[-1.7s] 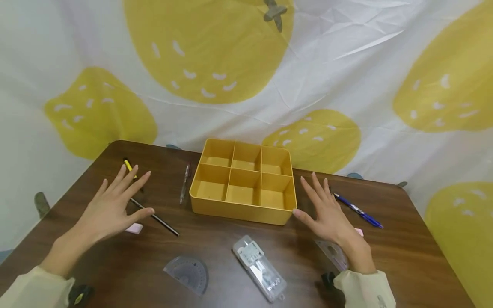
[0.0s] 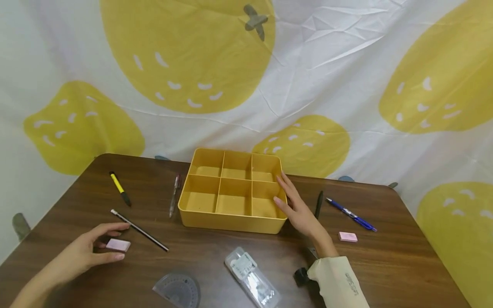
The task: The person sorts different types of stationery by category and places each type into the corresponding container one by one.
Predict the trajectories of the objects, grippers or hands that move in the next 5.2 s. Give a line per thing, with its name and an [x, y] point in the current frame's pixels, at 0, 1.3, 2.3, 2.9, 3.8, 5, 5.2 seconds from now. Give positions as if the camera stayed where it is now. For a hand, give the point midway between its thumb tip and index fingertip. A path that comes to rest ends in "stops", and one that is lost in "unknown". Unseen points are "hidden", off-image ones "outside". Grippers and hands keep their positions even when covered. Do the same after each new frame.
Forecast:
pale pink eraser: [118, 246] [117, 246] [117, 247] [117, 247] [116, 249] [120, 247] [129, 239]
left hand: [135, 234] [136, 241] [137, 241] [137, 241] [136, 242] [137, 239] [146, 233]

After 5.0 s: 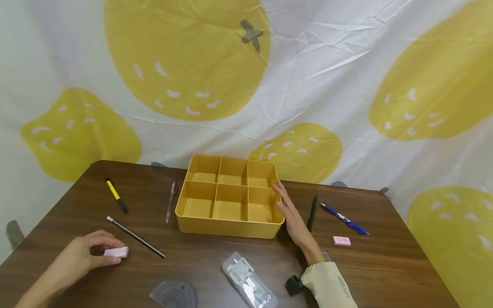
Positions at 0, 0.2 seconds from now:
pale pink eraser: [116, 252] [127, 244]
left hand: [133, 245] [143, 238]

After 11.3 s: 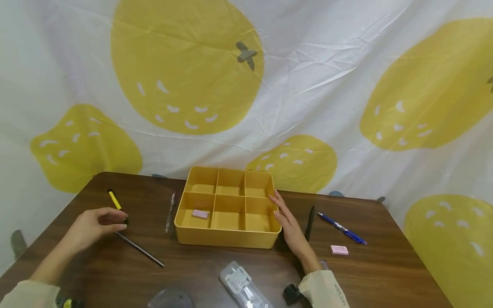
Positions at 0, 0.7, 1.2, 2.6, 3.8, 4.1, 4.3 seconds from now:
black and silver pencil: [136, 246] [135, 245] [138, 245] [137, 246] [135, 233] [129, 260] [129, 260]
left hand: [137, 216] [134, 226] [133, 227] [130, 233] [127, 222] [127, 222] [131, 228]

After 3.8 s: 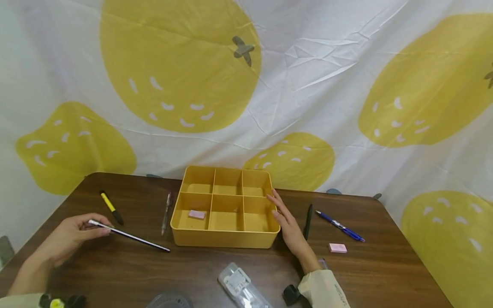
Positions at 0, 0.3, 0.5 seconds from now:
black and silver pencil: [129, 236] [124, 265] [124, 265]

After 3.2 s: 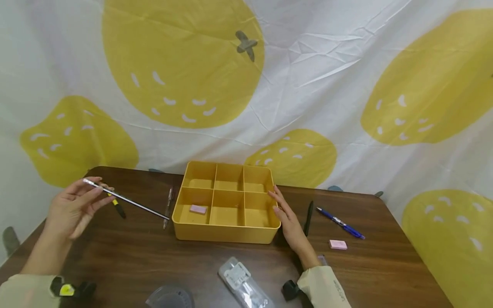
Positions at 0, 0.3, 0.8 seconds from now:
black and silver pencil: [126, 199] [131, 189] [143, 178]
left hand: [113, 183] [115, 173] [126, 162]

